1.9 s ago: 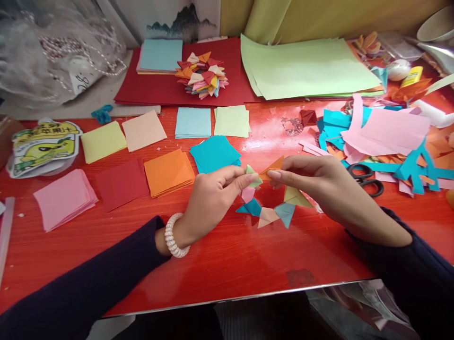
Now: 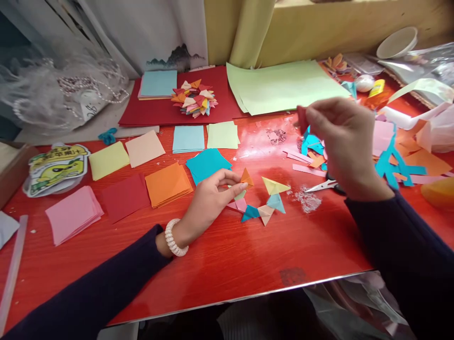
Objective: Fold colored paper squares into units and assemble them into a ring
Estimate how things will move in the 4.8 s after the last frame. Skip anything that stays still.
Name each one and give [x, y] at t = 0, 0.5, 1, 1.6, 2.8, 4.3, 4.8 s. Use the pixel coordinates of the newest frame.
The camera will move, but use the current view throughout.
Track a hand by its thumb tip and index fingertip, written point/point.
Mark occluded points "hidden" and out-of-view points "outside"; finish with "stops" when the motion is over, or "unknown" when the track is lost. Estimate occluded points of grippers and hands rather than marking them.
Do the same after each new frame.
dark red folded paper unit: [303, 118] [270, 163] [271, 172] [272, 175] [272, 176] [256, 181] [255, 179]
left hand: [248, 185]/[243, 181] [247, 185]/[243, 181] [247, 188]/[243, 184] [248, 188]/[246, 184] [250, 194]/[250, 185] [246, 182]/[244, 197] [244, 178]/[243, 190]
right hand: [301, 119]/[302, 126] [268, 170]/[264, 166] [268, 180]/[262, 176] [271, 182]/[264, 177] [268, 179]/[264, 177] [255, 180]/[256, 180] [254, 177]/[252, 176]

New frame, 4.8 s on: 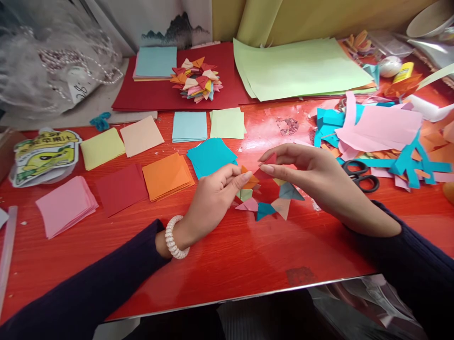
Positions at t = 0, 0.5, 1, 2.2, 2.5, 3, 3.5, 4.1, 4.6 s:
multicolored origami ring: [267, 195] [262, 199] [262, 199] [261, 183] [261, 183] [261, 185] [260, 187] [258, 186] [251, 170]
dark red folded paper unit: [264, 173] [260, 174] [261, 173] [244, 167] [245, 167] [249, 171] [250, 172] [246, 172] [237, 174]
left hand: [253, 172]/[251, 185] [252, 173]/[250, 185] [252, 174]/[251, 184] [244, 166]/[245, 169] [245, 167]/[244, 170] [250, 172]/[251, 172] [250, 172]/[250, 175] [246, 167]/[243, 173] [238, 160]/[237, 165]
right hand: [264, 170]/[262, 169] [257, 172]/[266, 179] [257, 172]/[270, 181] [268, 171]/[259, 167] [269, 169]/[262, 170] [268, 172]/[263, 179] [267, 168]/[265, 177] [260, 164]/[257, 167] [266, 161]/[265, 172]

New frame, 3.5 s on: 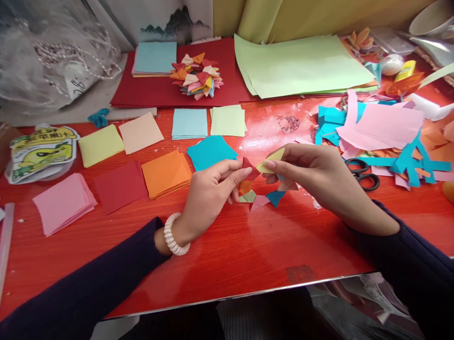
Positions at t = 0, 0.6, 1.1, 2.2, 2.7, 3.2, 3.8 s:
multicolored origami ring: [261, 184] [259, 184] [252, 168] [201, 49] [188, 44] [192, 61] [195, 76]
dark red folded paper unit: [250, 169] [247, 169] [237, 172] [191, 91] hidden hidden hidden
left hand: [251, 169]/[251, 173] [246, 164]/[244, 171] [238, 157]/[238, 162] [180, 55]/[177, 67] [172, 19]/[171, 28] unknown
right hand: [268, 165]/[266, 175] [261, 162]/[258, 165] [267, 158]/[265, 169] [287, 141]/[267, 149] [287, 148]/[269, 151] [282, 151]/[268, 152] [279, 153]/[268, 156]

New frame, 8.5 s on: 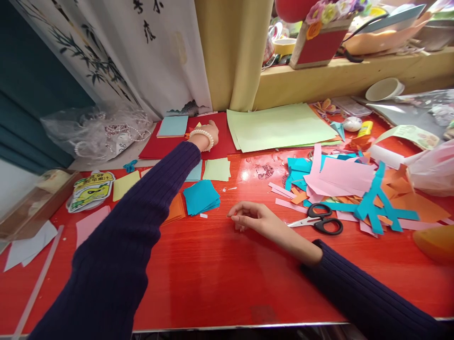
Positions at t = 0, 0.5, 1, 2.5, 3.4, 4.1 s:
stack of teal paper squares: [201, 197] [201, 197] [201, 197] [201, 197] [203, 206] [215, 204]
right hand: [232, 216]/[231, 218] [232, 217]/[231, 219] [232, 217]/[231, 219] [237, 210]/[233, 214] [217, 223]/[214, 217] [230, 203]/[223, 200]

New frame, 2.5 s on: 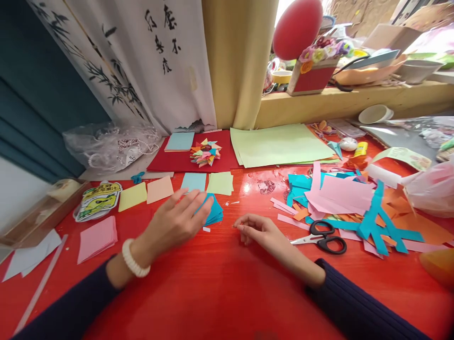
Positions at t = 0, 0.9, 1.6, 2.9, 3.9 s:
stack of teal paper squares: [214, 211] [207, 218] [219, 216] [223, 212] [215, 216]
left hand: [203, 222]/[209, 204] [207, 227]/[200, 204] [216, 214]/[210, 188] [217, 223]/[223, 199] [206, 214]/[215, 200]
right hand: [240, 225]/[236, 229] [220, 238]/[217, 232] [233, 218]/[226, 214] [230, 220]/[235, 194] [225, 216]/[221, 214]

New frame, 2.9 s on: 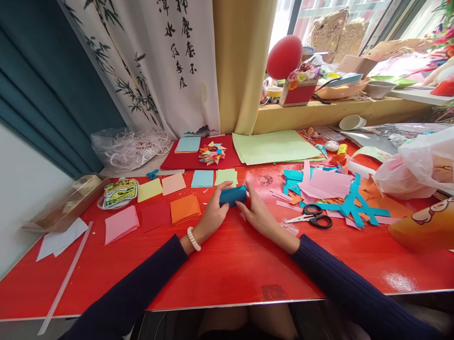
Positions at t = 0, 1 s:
left hand: [228, 204]/[232, 184] [220, 194]/[227, 184]
right hand: [238, 202]/[242, 182] [235, 198]/[231, 198]

